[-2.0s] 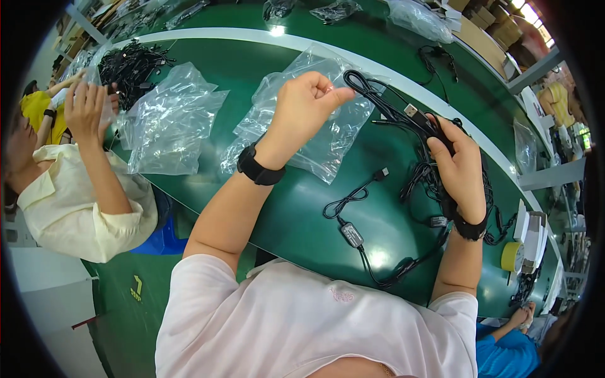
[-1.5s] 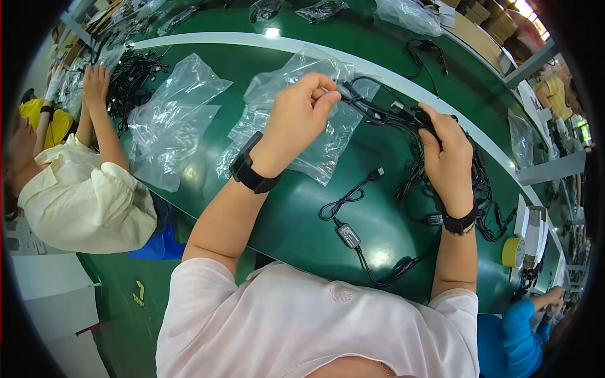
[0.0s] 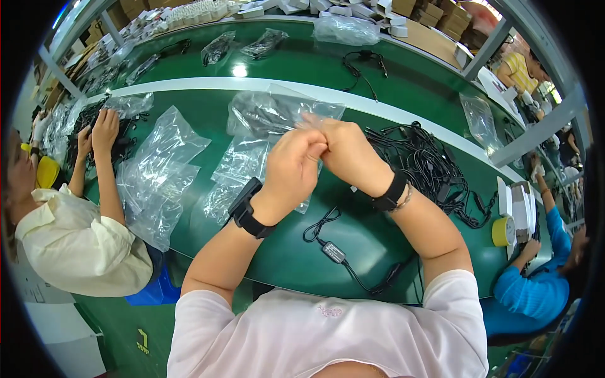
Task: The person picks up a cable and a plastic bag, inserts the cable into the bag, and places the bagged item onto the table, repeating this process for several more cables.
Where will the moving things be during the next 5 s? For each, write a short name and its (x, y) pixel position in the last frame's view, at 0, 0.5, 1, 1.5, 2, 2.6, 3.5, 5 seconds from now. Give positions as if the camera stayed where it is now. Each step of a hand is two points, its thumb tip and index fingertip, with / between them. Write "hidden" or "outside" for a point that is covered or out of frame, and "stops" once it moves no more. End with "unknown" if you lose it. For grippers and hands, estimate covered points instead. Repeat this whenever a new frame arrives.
black USB cable: (282, 118) (327, 108) (394, 73) hidden hidden (323, 50) stops
small clear plastic bag: (268, 114) (322, 104) (394, 69) hidden hidden (323, 50) stops
small clear plastic bag: (220, 201) (220, 201) (220, 201) (220, 201) (220, 201) (220, 201) (220, 201) (261, 196)
large clear plastic bag: (274, 151) (274, 151) (274, 151) (274, 151) (274, 151) (274, 151) (261, 188) (256, 27)
large pack of clear plastic bags: (346, 30) (346, 30) (346, 30) (346, 30) (293, 18) (255, 58) (274, 159) (345, 71)
left hand: (319, 140)/(317, 136) (308, 131)/(303, 121) (283, 123)/(272, 107) (312, 195)/(311, 158) (293, 201)/(294, 167) (247, 191)/(247, 153) (255, 208)/(250, 195) (309, 28)/outside
right hand: (318, 140)/(302, 111) (349, 112)/(337, 103) (404, 79)/(404, 76) (371, 25)/(373, 16) (363, 27)/(359, 17) (389, 21)/(383, 17) (366, 114)/(358, 87) (404, 89)/(399, 71)

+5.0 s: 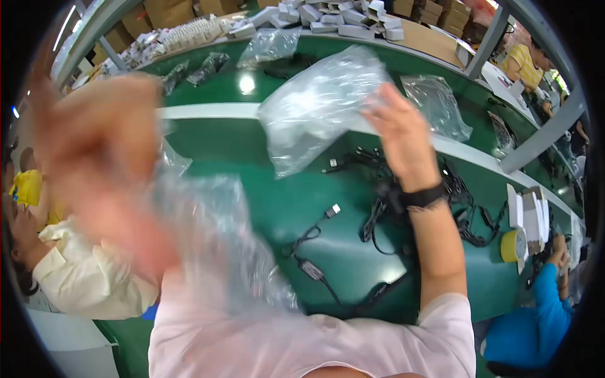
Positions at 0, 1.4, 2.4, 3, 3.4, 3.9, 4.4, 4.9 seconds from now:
black USB cable: (288, 68) (274, 74) (275, 12) (282, 128) (302, 138) (354, 154) (290, 173) (273, 168)
small clear plastic bag: (227, 241) (274, 185) (334, 175) (291, 197) (270, 205) (340, 236) (337, 238) (325, 226)
large pack of clear plastic bags: (320, 104) (271, 154) stops
left hand: (196, 118)/(175, 11) (265, 174)/(259, 179) (292, 155)/(260, 110) (231, 162)/(243, 177) (240, 160)/(259, 171) (332, 203)/(318, 196) (317, 184)/(319, 175) (285, 159)/(282, 159)
right hand: (394, 112)/(390, 91) (276, 69)/(281, 52) (369, 2)/(351, 17) (357, 161)/(339, 150) (331, 149)/(314, 129) (334, 154)/(324, 160) (310, 202)/(310, 195) (320, 208)/(302, 177)

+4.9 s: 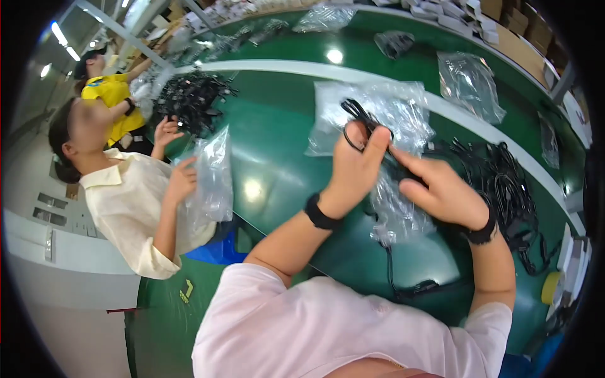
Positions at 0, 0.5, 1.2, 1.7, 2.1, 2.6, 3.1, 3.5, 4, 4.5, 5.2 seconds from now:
black USB cable: (373, 135) (451, 125) (476, 117) (483, 109) (508, 146) (446, 123) (396, 153) (400, 139) (413, 146) (422, 158) (504, 63)
small clear plastic bag: (399, 208) (384, 132) (414, 160) (424, 154) (396, 124) (405, 121) (347, 111) (345, 117) (401, 128) (417, 154) (503, 72)
left hand: (384, 128)/(379, 127) (347, 113)/(336, 104) (368, 128)/(375, 130) (368, 138)/(376, 132) (397, 140)/(372, 131) (390, 140)/(386, 131) (350, 115)/(346, 115) (379, 136)/(373, 134) (417, 175)/(412, 169) (433, 187)/(428, 182) (382, 132)/(377, 126)
right hand: (408, 190)/(396, 151) (473, 128)/(448, 104) (485, 116)/(472, 87) (494, 114)/(481, 86) (532, 153)/(488, 99) (454, 129)/(440, 101) (446, 182)/(430, 145) (431, 166)/(417, 130) (431, 161)/(409, 130) (438, 176)/(432, 136) (514, 35)/(516, 32)

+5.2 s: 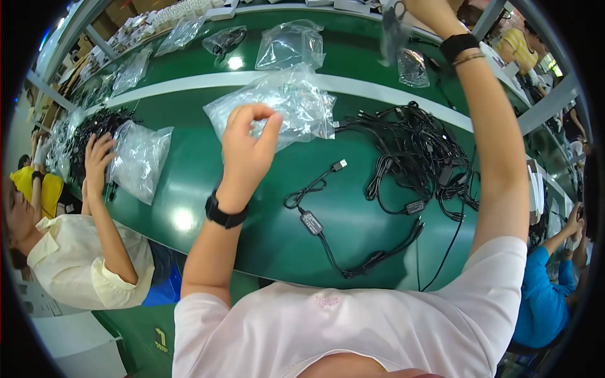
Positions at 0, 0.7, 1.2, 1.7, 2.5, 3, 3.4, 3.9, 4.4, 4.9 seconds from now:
black USB cable: (393, 28) (342, 37) stops
small clear plastic bag: (393, 36) (339, 35) stops
black USB cable: (430, 52) (430, 52) (430, 52) (443, 31) (368, 112) (290, 139) (277, 147) (291, 152) (276, 142) (420, 90)
left hand: (280, 120)/(273, 115) (92, 291)/(47, 243) (94, 231)/(35, 203) (211, 135)/(180, 108) (291, 127)/(339, 134) (207, 91)/(222, 94) (232, 101)/(246, 104) (275, 108)/(293, 115) (254, 111)/(268, 125) (333, 114)/(300, 77)
right hand: (405, 2)/outside (424, 92)/(422, 87) (440, 74)/(446, 66) (468, 42)/(467, 43) (461, 46)/(452, 24) (368, 185)/(349, 151) (370, 165)/(360, 149) (346, 170)/(336, 175) (311, 183)/(300, 155) (421, 91)/(404, 74)

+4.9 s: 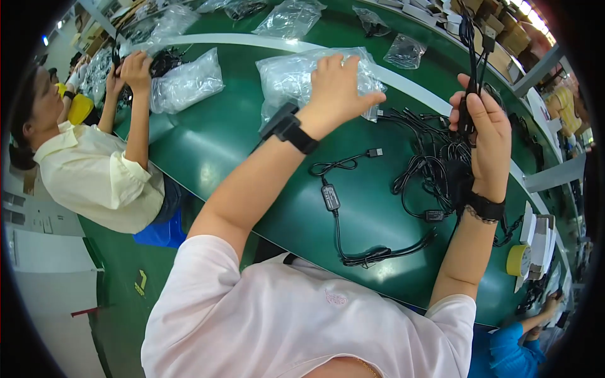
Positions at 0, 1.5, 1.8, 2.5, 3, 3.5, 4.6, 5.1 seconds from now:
black USB cable: (471, 80) (312, 66) (357, 56) (414, 79) (419, 67) (418, 72) (353, 123) (358, 96)
small clear plastic bag: hidden (305, 120) (235, 55) (350, 94) (365, 92) (346, 80) (271, 81) (266, 75)
large pack of clear plastic bags: (317, 87) (289, 82) stops
left hand: (380, 99)/(357, 57) (281, 114)/(277, 109) (200, 45)/(207, 34) (300, 64)/(310, 64) (322, 75)/(332, 82) (317, 69)/(299, 88) (325, 76)/(312, 80) (327, 76)/(324, 78)
right hand: (468, 94)/(456, 78) (312, 74)/(309, 72) (352, 58)/(343, 51) (413, 90)/(402, 76) (416, 92)/(414, 78) (422, 88)/(417, 75) (388, 143)/(383, 124) (389, 117)/(391, 99)

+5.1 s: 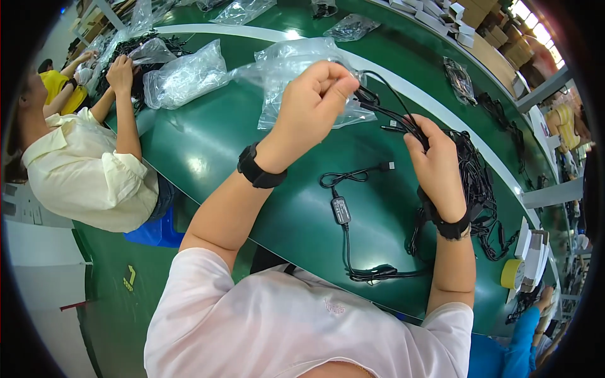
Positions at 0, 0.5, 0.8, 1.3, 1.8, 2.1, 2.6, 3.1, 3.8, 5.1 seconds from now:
black USB cable: (383, 109) (364, 109) (398, 122) (398, 131) (387, 119) (396, 113) (405, 131) (396, 109) (404, 19) (358, 24)
small clear plastic bag: (284, 76) (323, 72) (376, 83) (387, 104) (368, 99) (385, 102) (395, 111) (395, 98) (392, 13) (354, 20)
left hand: (355, 84)/(349, 85) (379, 125)/(377, 117) (388, 136)/(387, 132) (396, 147)/(389, 141) (394, 143)/(387, 137) (405, 162)/(399, 158) (390, 138)/(384, 139) (375, 114)/(372, 116) (352, 106)/(349, 82) (333, 137)/(352, 97)
right hand: (411, 134)/(413, 114) (397, 144)/(394, 122) (406, 134)/(388, 114) (404, 134)/(405, 104) (398, 145)/(395, 114) (397, 130)/(406, 106) (405, 168)/(404, 110) (402, 154)/(392, 105) (417, 24)/(414, 12) (390, 135)/(390, 135)

